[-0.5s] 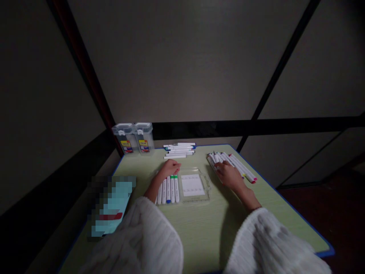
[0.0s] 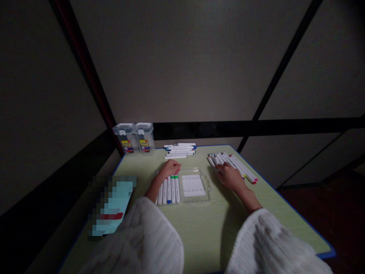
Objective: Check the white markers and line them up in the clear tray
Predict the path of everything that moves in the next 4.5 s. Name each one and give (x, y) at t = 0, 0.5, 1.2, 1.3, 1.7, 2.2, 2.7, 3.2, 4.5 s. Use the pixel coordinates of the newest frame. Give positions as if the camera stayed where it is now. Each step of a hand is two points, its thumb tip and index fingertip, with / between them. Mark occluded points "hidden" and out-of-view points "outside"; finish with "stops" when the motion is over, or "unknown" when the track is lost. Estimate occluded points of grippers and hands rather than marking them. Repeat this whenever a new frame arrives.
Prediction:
right hand: (220, 171)/(216, 168) (220, 172)/(216, 168) (218, 171)/(216, 167) (217, 170)/(215, 165) (208, 176)/(202, 170) (206, 177)/(199, 173) stops

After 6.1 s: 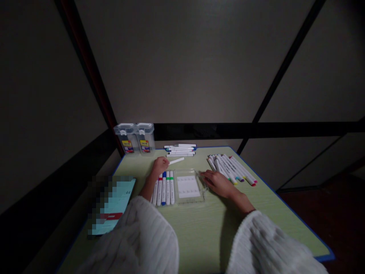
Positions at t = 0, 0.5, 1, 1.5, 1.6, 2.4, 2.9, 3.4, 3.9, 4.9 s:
all-white marker: (175, 161) (182, 158) (191, 164) (191, 169) (190, 170) (189, 170) (188, 170) (188, 171) (186, 174) (181, 182)
left hand: (170, 160)/(168, 157) (176, 159)/(173, 161) (182, 165)/(179, 165) (182, 167)/(180, 165) (181, 165)/(179, 163) (181, 161)/(177, 162) (181, 161)/(177, 163) (180, 162)/(176, 163) (181, 164)/(177, 164) (178, 169)/(179, 169)
right hand: (205, 179)/(201, 179) (207, 169)/(204, 168) (205, 166)/(202, 168) (200, 173)/(196, 170) (198, 176)/(194, 171) (197, 179)/(193, 172) (197, 179)/(194, 172) (197, 179)/(193, 172) (192, 183)/(187, 176) (183, 198)/(180, 189)

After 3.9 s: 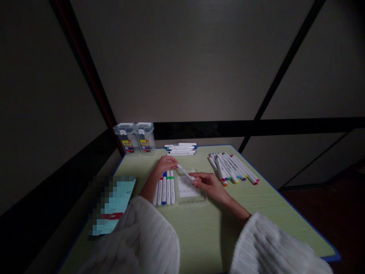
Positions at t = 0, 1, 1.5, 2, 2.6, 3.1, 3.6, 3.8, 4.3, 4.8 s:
all-white marker: (186, 174) (181, 182) (180, 185) (179, 185) (179, 186) (179, 186) (179, 186) (179, 187) (178, 185) (178, 183)
left hand: (181, 164)/(177, 163) (178, 168)/(180, 168) (178, 170)/(179, 170) (178, 170)/(179, 170) (177, 173)/(178, 171) (177, 173)/(178, 172) (178, 174)/(178, 172) (178, 174)/(178, 172) (173, 159)/(172, 157) (176, 162)/(173, 154)
right hand: (192, 183)/(188, 176) (183, 197)/(180, 189) (180, 202)/(178, 191) (180, 202)/(177, 191) (181, 208)/(178, 193) (181, 208)/(178, 194) (181, 207)/(177, 194) (180, 207)/(177, 194) (180, 206)/(177, 192) (181, 203)/(178, 190)

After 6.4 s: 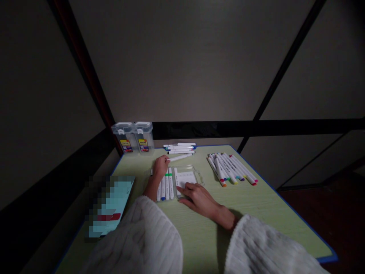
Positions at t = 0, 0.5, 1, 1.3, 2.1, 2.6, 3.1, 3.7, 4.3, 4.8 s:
white marker with dark cap: (179, 158) (180, 160) (181, 161) (181, 161) (188, 165) (186, 167) (185, 167) (185, 167) (183, 168) (181, 174)
left hand: (169, 161)/(170, 160) (165, 154)/(168, 157) unknown
right hand: (180, 201)/(177, 189) (180, 201)/(177, 189) (182, 195)/(179, 184) (195, 175)/(196, 167) (203, 166)/(204, 173) (200, 170)/(202, 172) (199, 171)/(201, 172) (198, 171)/(199, 171) (192, 180)/(191, 174) (187, 191)/(185, 181)

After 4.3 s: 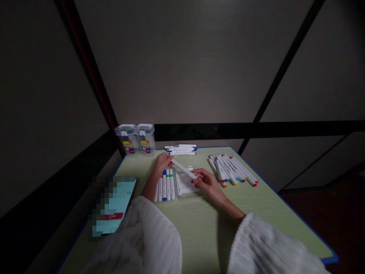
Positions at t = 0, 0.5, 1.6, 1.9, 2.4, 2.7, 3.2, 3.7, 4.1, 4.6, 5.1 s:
white marker with dark cap: (184, 169) (183, 175) (182, 180) stops
left hand: (175, 156)/(171, 158) (177, 158)/(177, 160) (183, 172)/(182, 163) (184, 173)/(182, 162) (184, 173)/(182, 162) (185, 174)/(182, 163) (184, 174)/(180, 165) stops
right hand: (193, 181)/(192, 174) (188, 191)/(186, 181) (183, 200)/(180, 184) (183, 199)/(181, 185) (183, 199)/(181, 186) (183, 199)/(182, 187) (182, 199)/(181, 188) (181, 200)/(179, 188) (181, 199)/(178, 186) stops

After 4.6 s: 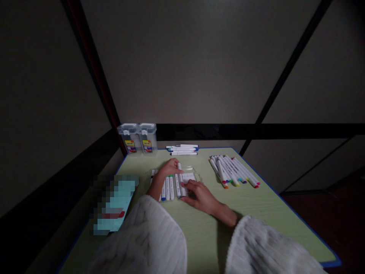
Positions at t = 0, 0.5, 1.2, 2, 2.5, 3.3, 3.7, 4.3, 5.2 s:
white marker with dark cap: (181, 180) (181, 179) (188, 169) (195, 170) (208, 170) stops
left hand: (184, 175)/(179, 165) (185, 173)/(179, 165) (185, 162)/(177, 159) (188, 166)/(185, 160) (186, 166)/(183, 163) (179, 159)/(179, 157) (179, 160)/(179, 157) (175, 164)/(178, 161) (176, 161)/(176, 154)
right hand: (182, 200)/(180, 187) (183, 198)/(180, 185) (197, 180)/(190, 173) (202, 179)/(198, 172) (212, 178)/(209, 170) (213, 180)/(210, 174) (213, 179)/(211, 174) (211, 178)/(209, 173) (201, 182)/(200, 182)

